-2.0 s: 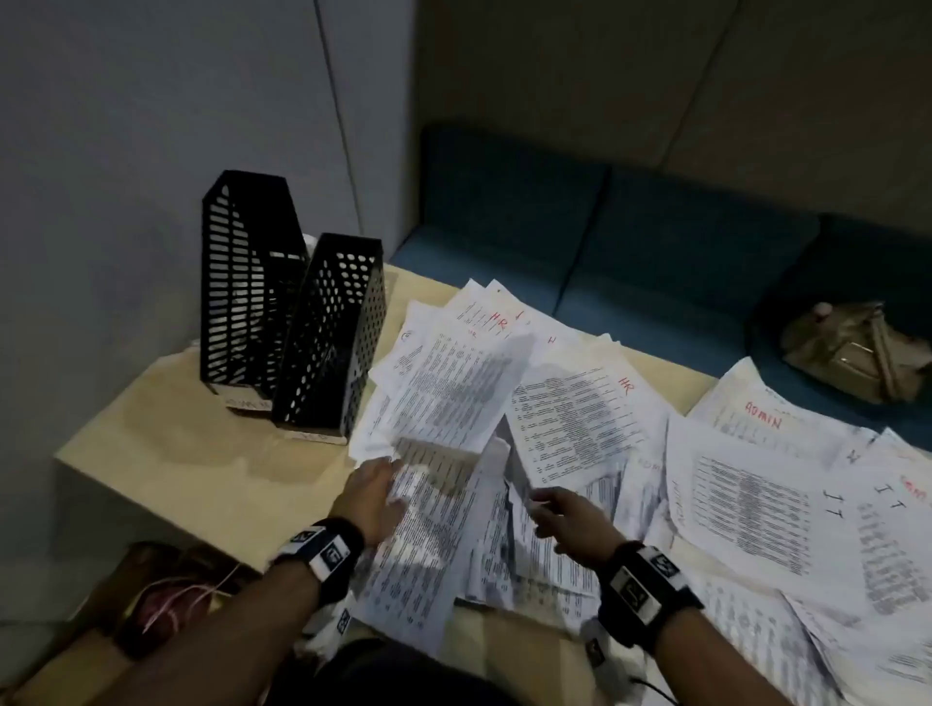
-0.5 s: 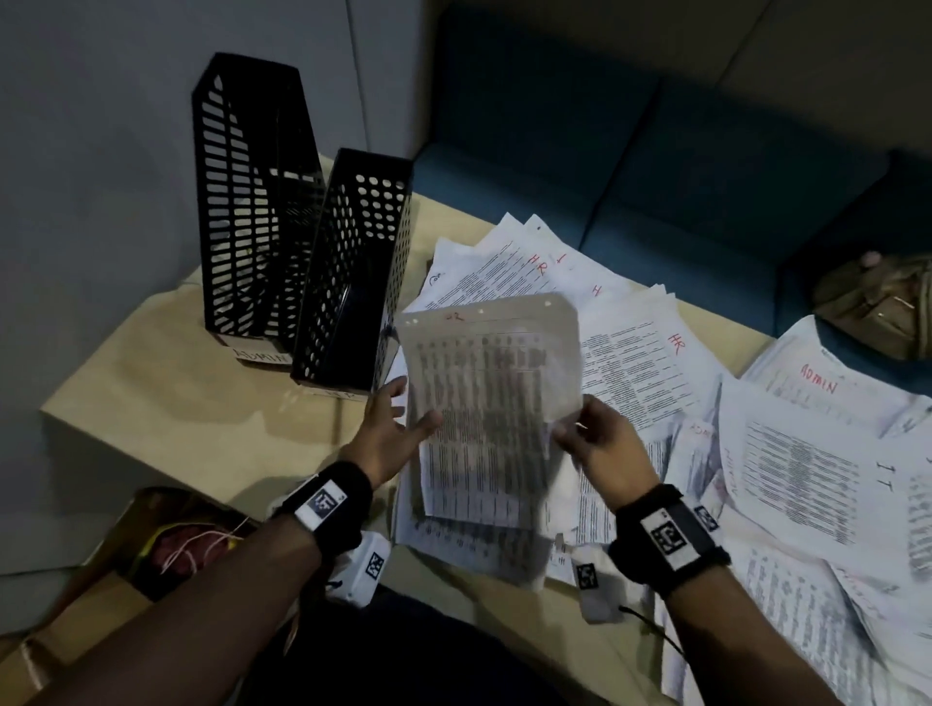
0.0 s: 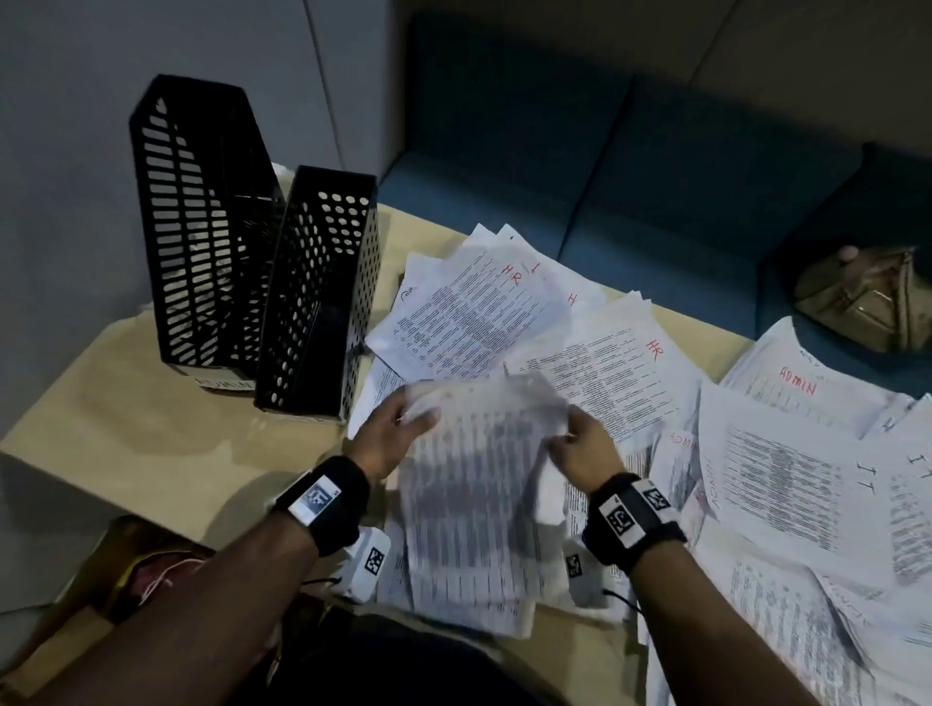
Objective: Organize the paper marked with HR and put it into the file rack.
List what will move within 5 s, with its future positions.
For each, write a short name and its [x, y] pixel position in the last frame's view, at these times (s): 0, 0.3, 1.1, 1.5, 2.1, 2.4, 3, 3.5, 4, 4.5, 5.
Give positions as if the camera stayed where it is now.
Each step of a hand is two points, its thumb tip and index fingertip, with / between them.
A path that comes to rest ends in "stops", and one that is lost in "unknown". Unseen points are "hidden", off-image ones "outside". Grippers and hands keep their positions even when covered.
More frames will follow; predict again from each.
thick stack of HR papers: [473, 502] [471, 516] [418, 500] [419, 501] [416, 503] [417, 500] [417, 501] [415, 500] [437, 526] [458, 502] [450, 532]
printed sheets marked HR in red: [604, 381] [604, 381] [568, 391] [557, 405] [653, 375] [587, 454] [561, 452] [576, 369] [475, 402] hidden hidden
left hand: [445, 409]/[439, 384] [441, 403]/[446, 402] [382, 434]/[377, 420] [377, 449]/[375, 437] [371, 451]/[371, 428] [370, 451]/[372, 432] [369, 453]/[374, 434] [371, 450]/[371, 436] [401, 408]/[406, 412] [431, 477]/[427, 451] [431, 453]/[436, 446]
right hand: [548, 441]/[546, 416] [517, 425]/[512, 399] [546, 469]/[547, 445] [574, 435]/[641, 432] [685, 419]/[695, 435] [637, 445]/[647, 451] [587, 449]/[635, 426] [629, 358]/[633, 365] [522, 412]/[528, 398] [479, 370]/[507, 323] [456, 395]/[471, 356]

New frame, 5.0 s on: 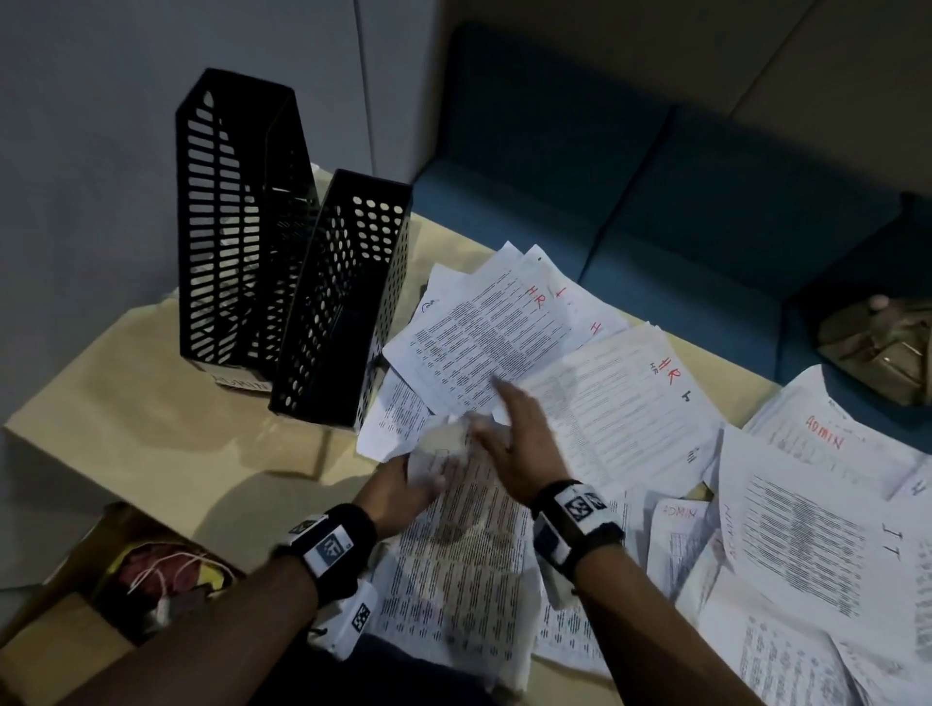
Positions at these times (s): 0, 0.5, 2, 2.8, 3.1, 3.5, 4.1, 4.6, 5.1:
thick stack of HR papers: [459, 560] [444, 525] [432, 523] [448, 507] [457, 524] [465, 528] [463, 532] [454, 483] [448, 486]
printed table sheets marked HR: [484, 332] [484, 332] [491, 272] hidden hidden hidden hidden hidden hidden
left hand: [444, 474]/[450, 468] [415, 457]/[413, 447] [386, 470]/[380, 457] [411, 425]/[386, 406] [406, 410]/[393, 398] [427, 441]/[425, 419] [429, 432]/[423, 412] [409, 401]/[392, 364] [407, 430]/[405, 411]
right hand: [477, 418]/[494, 379] [583, 441]/[618, 449] [568, 320]/[566, 329] [505, 501]/[516, 490] [520, 518]/[524, 458] [514, 421]/[553, 385] [500, 425]/[513, 391] [521, 414]/[518, 427] [582, 447]/[593, 434]

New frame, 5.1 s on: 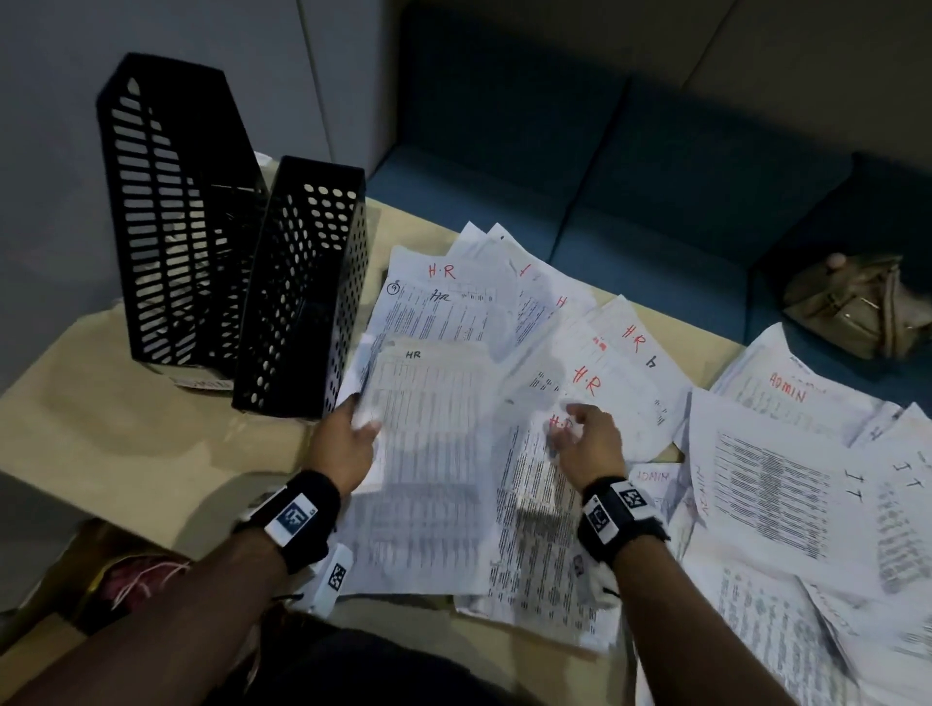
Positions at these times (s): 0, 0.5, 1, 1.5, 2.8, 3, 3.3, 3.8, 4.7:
thick stack of HR papers: [422, 469] [404, 495] [387, 485] [450, 488] [445, 514] [448, 519] [454, 529] [452, 532] [404, 515]
densely printed sheet marked HR: [546, 536] [540, 527] [549, 451] [459, 490] hidden hidden hidden hidden hidden
sheets with large red H-R: [561, 386] [561, 386] [561, 386] [561, 386] [561, 386] [561, 386] [561, 386] [561, 386] [523, 464]
left hand: [377, 417]/[374, 398] [359, 441]/[352, 420] [341, 430]/[338, 414] [389, 439]/[401, 435] [411, 418]/[397, 389] [430, 425]/[424, 387] [443, 425]/[447, 395] [440, 448]/[420, 417] [355, 443]/[358, 432]
right hand: [554, 420]/[565, 406] [544, 443]/[546, 402] [618, 354]/[605, 357] [465, 368]/[463, 355] [515, 416]/[536, 403] [508, 422]/[557, 387] [515, 413]/[527, 394] [535, 413]/[540, 421] [566, 457]/[575, 449]

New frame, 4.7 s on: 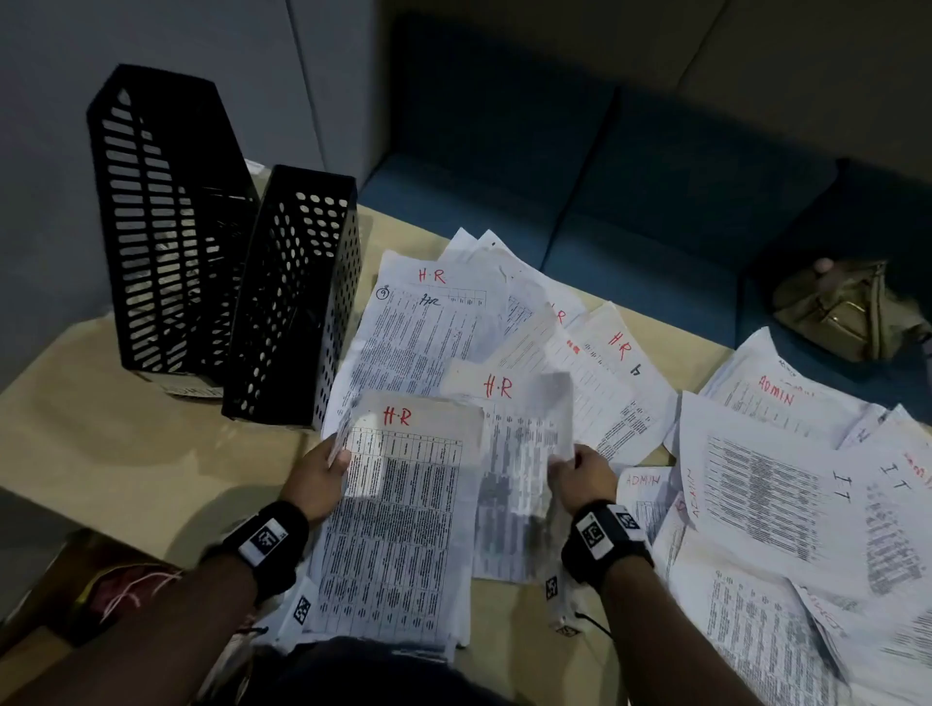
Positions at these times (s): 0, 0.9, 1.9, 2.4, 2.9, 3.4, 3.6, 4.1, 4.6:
thick stack of HR papers: [396, 521] [400, 497] [439, 487] [428, 517] [417, 525] stops
sheets with large red H-R: [513, 469] [632, 315] [437, 458] hidden hidden hidden hidden hidden hidden
sheets marked HR b: [619, 390] [619, 390] [619, 390] [619, 390] [619, 390] [549, 377] [548, 382] [554, 376] [657, 310]
left hand: [347, 449]/[351, 438] [343, 433]/[351, 432] [358, 427]/[359, 422] [396, 463]/[380, 421] [395, 436]/[396, 378] [372, 464]/[377, 434] [371, 466]/[374, 434] [379, 461]/[380, 441] [375, 448]/[373, 434]
right hand: [559, 461]/[567, 454] [708, 335]/[754, 320] [514, 427]/[515, 436] [491, 405]/[517, 359] [473, 412]/[476, 405] [540, 432]/[567, 414] [563, 432]/[617, 430] [580, 406]/[591, 415] [682, 316]/[672, 295]

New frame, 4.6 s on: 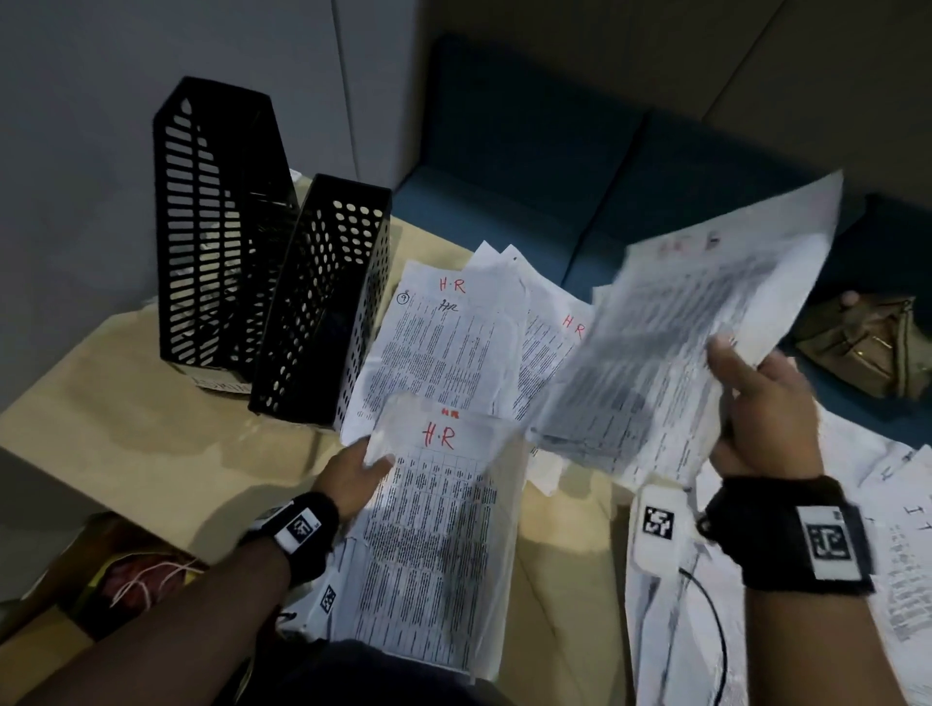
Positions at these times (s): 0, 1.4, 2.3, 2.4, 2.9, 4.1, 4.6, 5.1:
thick stack of HR papers: [430, 536] [461, 528] [451, 549] [451, 550] [416, 519] [424, 523] [449, 501] [453, 522]
HR sheets with circled number: [440, 349] [440, 349] [440, 349] [440, 349] [440, 349] [468, 466] [452, 479] hidden
left hand: [392, 453]/[390, 439] [436, 467]/[424, 447] [446, 443]/[451, 418] [446, 452]/[438, 400] [364, 464]/[358, 449] [375, 424]/[378, 427] [402, 461]/[396, 423] [407, 447]/[437, 398]
right hand: [707, 341]/[698, 320] [532, 424]/[562, 394] [534, 428]/[525, 432] [536, 429]/[525, 433] [500, 380]/[537, 374] [541, 458]/[545, 473] [521, 439]/[532, 424] [491, 430]/[538, 370]

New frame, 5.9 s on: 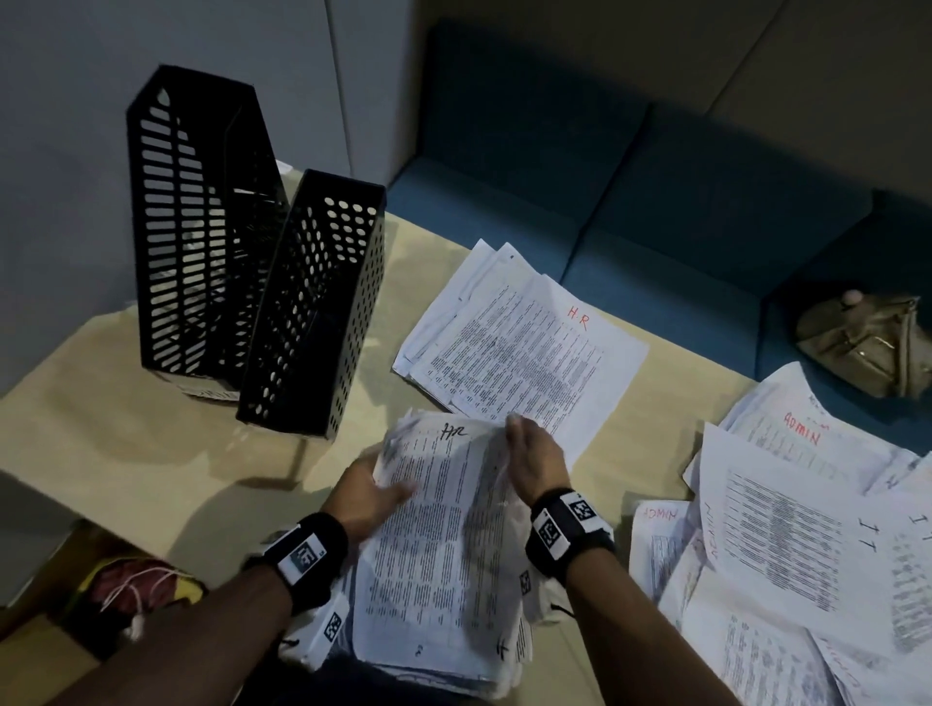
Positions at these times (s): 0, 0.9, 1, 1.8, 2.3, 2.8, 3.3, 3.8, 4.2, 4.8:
thick stack of HR papers: [440, 550] [410, 527] [413, 525] [415, 526] [407, 539] [443, 511] [433, 518] [437, 523] [439, 545] [442, 531]
bundle of sheets marked H.R: [532, 361] [517, 348] [513, 344] [642, 320] [489, 496] [445, 492] hidden hidden hidden hidden
paper pile with small red HR: [451, 303] [451, 303] [451, 303] [451, 303] [451, 303] [451, 303] [451, 303] [451, 303] [451, 303] [486, 341]
left hand: [423, 481]/[411, 444] [361, 466]/[349, 473] [362, 467]/[352, 472] [360, 470]/[355, 461] [373, 445]/[367, 440] [391, 477]/[369, 433] [386, 462]/[378, 439] [390, 467]/[397, 440] [404, 449]/[393, 426] [411, 479]/[393, 453]
right hand: [509, 413]/[506, 425] [539, 403]/[566, 408] [539, 396]/[572, 403] [640, 362]/[654, 365] [526, 493]/[536, 490] [514, 464]/[533, 474] [518, 462]/[518, 446] [454, 403]/[469, 352] [393, 418]/[394, 386] [519, 390]/[548, 380]

